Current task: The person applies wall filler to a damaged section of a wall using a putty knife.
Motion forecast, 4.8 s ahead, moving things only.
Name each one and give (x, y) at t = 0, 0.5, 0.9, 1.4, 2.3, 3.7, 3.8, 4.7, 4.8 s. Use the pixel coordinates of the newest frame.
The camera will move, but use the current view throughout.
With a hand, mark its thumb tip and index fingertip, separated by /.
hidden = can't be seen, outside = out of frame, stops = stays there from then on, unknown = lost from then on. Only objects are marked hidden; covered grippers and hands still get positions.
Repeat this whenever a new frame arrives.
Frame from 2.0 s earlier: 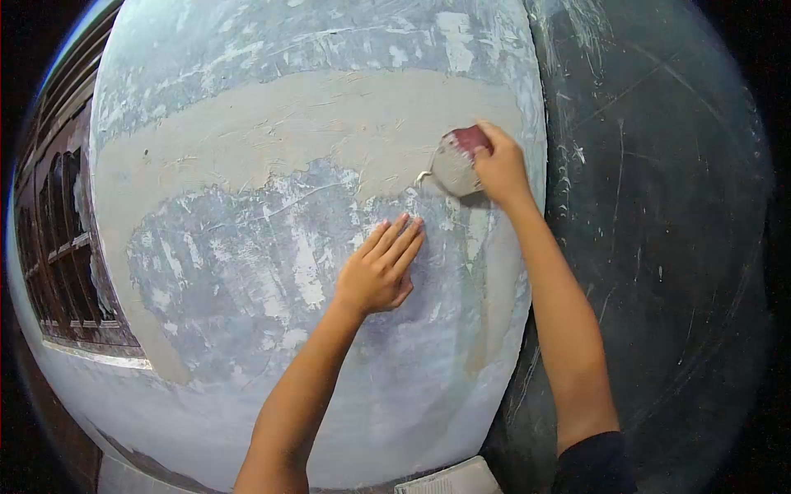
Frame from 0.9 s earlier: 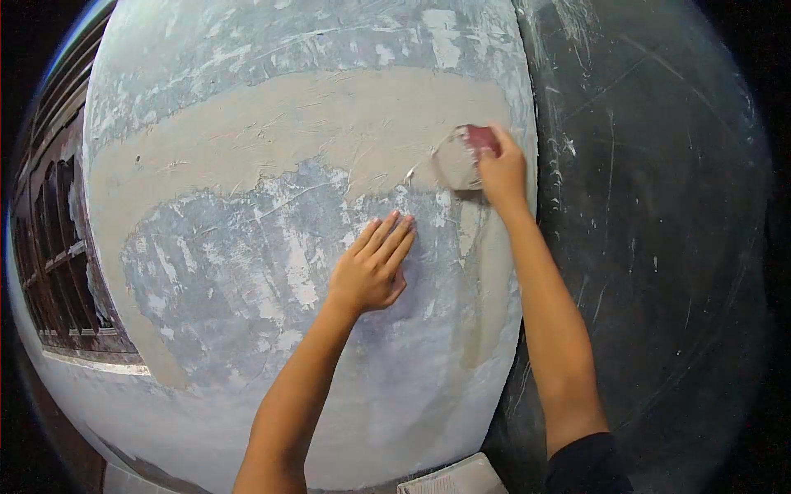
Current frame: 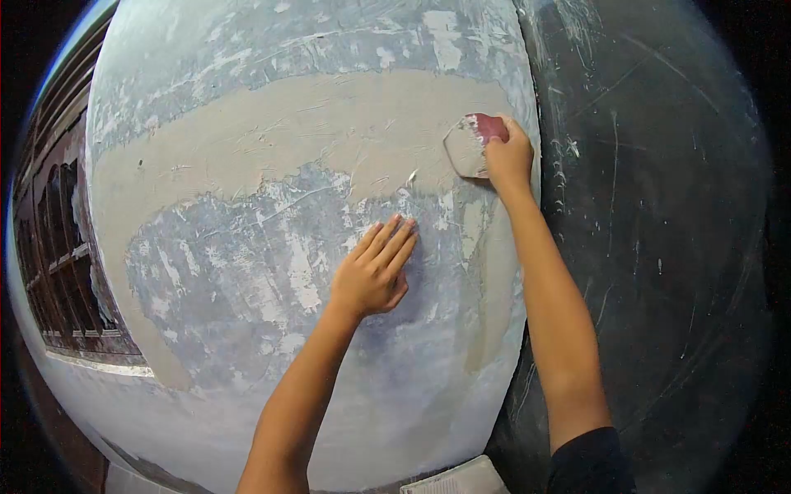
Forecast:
maroon putty scraper coated in filler: (473, 144) (445, 156) (452, 143) (436, 151) (484, 165) (441, 152) (473, 145) (439, 158) (460, 160)
right hand: (487, 137)/(489, 119) (470, 147)/(470, 123) (477, 135)/(477, 115) (461, 142)/(462, 121) (506, 162)/(507, 146) (462, 138)/(462, 120) (490, 136)/(491, 122) (469, 148)/(470, 131) (481, 151)/(482, 136)

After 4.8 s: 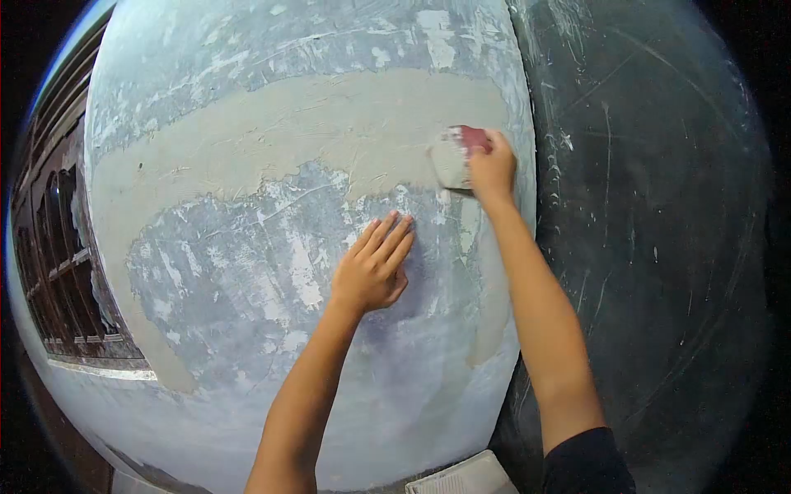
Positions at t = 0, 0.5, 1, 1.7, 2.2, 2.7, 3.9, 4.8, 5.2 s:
maroon putty scraper coated in filler: (459, 157) (470, 166) (488, 159) (437, 148) (420, 150) (433, 133) (399, 143) (396, 135) (391, 134)
right hand: (479, 147)/(480, 133) (488, 159)/(492, 145) (504, 152)/(505, 138) (457, 133)/(453, 117) (435, 137)/(430, 118) (445, 118)/(440, 102) (418, 125)/(411, 106) (417, 115)/(412, 98) (414, 111)/(409, 95)

